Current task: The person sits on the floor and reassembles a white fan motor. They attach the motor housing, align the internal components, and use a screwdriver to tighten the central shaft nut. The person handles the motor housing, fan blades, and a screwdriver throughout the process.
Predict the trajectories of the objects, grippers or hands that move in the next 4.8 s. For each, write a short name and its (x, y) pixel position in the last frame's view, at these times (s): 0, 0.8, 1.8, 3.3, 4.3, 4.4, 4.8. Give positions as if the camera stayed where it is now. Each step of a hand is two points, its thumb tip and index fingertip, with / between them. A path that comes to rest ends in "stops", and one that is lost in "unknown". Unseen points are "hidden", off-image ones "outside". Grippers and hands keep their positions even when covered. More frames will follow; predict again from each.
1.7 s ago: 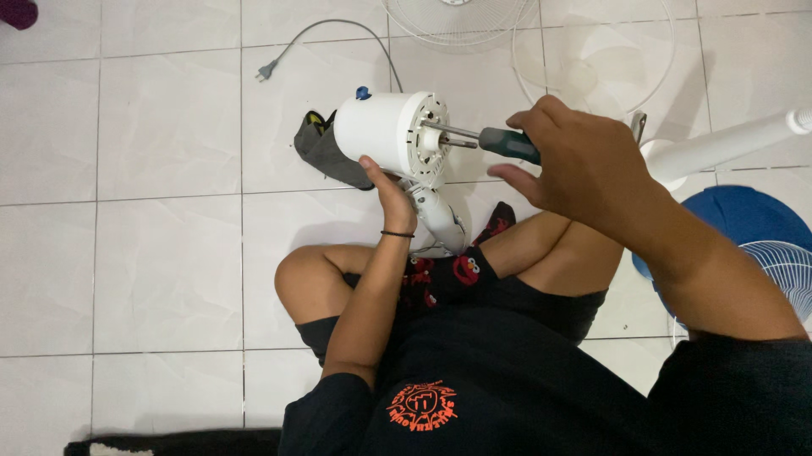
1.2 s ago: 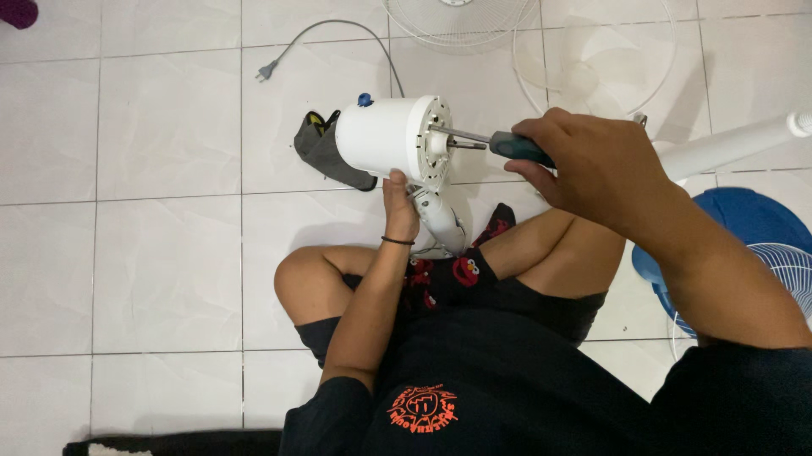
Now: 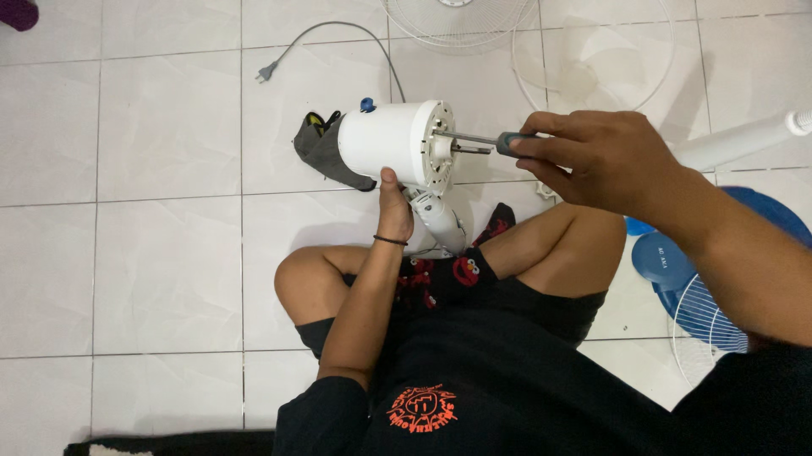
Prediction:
white fan motor housing: (395, 143) (350, 149) (360, 142) (369, 160) stops
green-handled screwdriver: (505, 143) (571, 178) (554, 171) (478, 201) (482, 198) stops
left hand: (383, 175)/(403, 155) (401, 190)/(385, 167) (410, 188)/(394, 162) (407, 160)/(424, 156) (408, 167)/(421, 161) (408, 167)/(420, 161) (400, 169)/(410, 163)
right hand: (521, 163)/(515, 144) (578, 187)/(583, 172) (561, 180)/(567, 166) (493, 214)/(494, 201) (497, 212)/(501, 196) stops

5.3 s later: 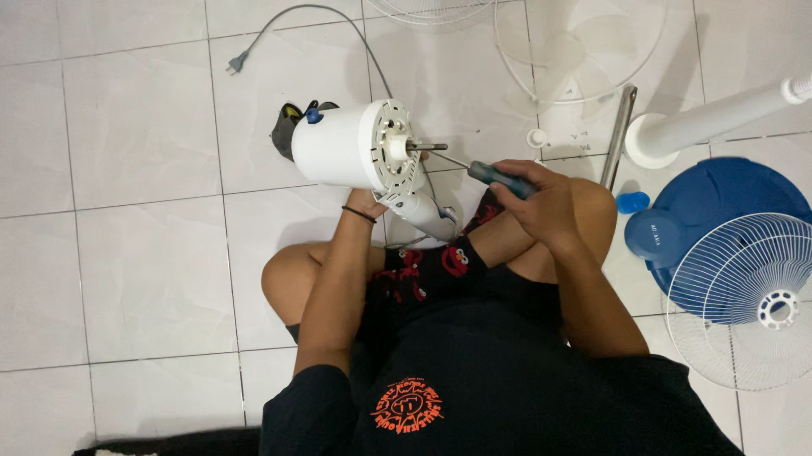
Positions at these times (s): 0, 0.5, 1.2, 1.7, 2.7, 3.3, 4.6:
white fan motor housing: (353, 147) (344, 108) (343, 119) (350, 119) (377, 98) stops
green-handled screwdriver: (480, 171) (518, 169) (447, 189) (428, 178) (454, 151) (458, 153) (468, 145)
left hand: (391, 156)/(404, 147) (413, 165)/(381, 140) (387, 175)/(379, 155) (396, 175)/(388, 158) (417, 161)/(404, 137) (418, 157)/(401, 132) (425, 144)/(416, 136)
right hand: (494, 185)/(497, 163) (530, 185)/(540, 163) (464, 210)/(468, 182) (444, 198)/(447, 178) (478, 176)/(487, 143) (475, 174)/(499, 157) (482, 180)/(502, 133)

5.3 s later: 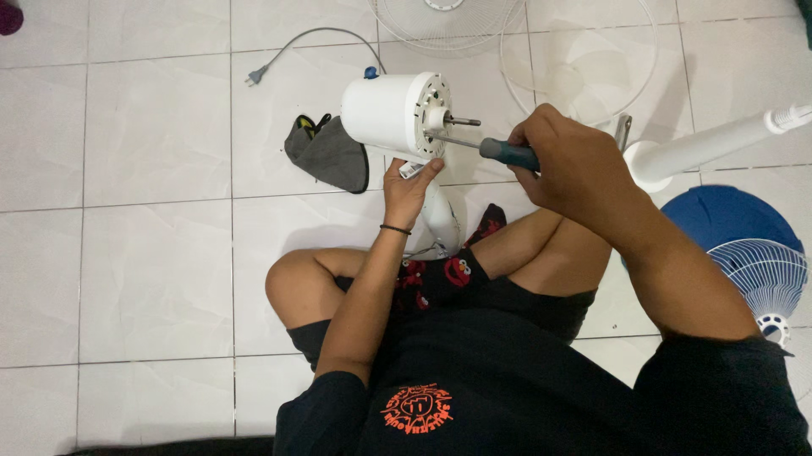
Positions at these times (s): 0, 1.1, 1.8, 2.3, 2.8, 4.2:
white fan motor housing: (396, 113) (391, 109) (387, 104) (387, 99) (390, 97) (394, 100)
green-handled screwdriver: (491, 148) (490, 146) (489, 125) (492, 123) (492, 124) (480, 147)
left hand: (440, 161)/(430, 153) (438, 157)/(429, 149) (442, 157)/(425, 141) (441, 153)/(425, 134) (426, 149)/(418, 128) (382, 124)/(406, 122)
right hand: (512, 169)/(519, 142) (509, 174)/(525, 137) (512, 145)/(523, 112) (517, 146)/(527, 112) (513, 145)/(518, 108) (512, 162)/(480, 152)

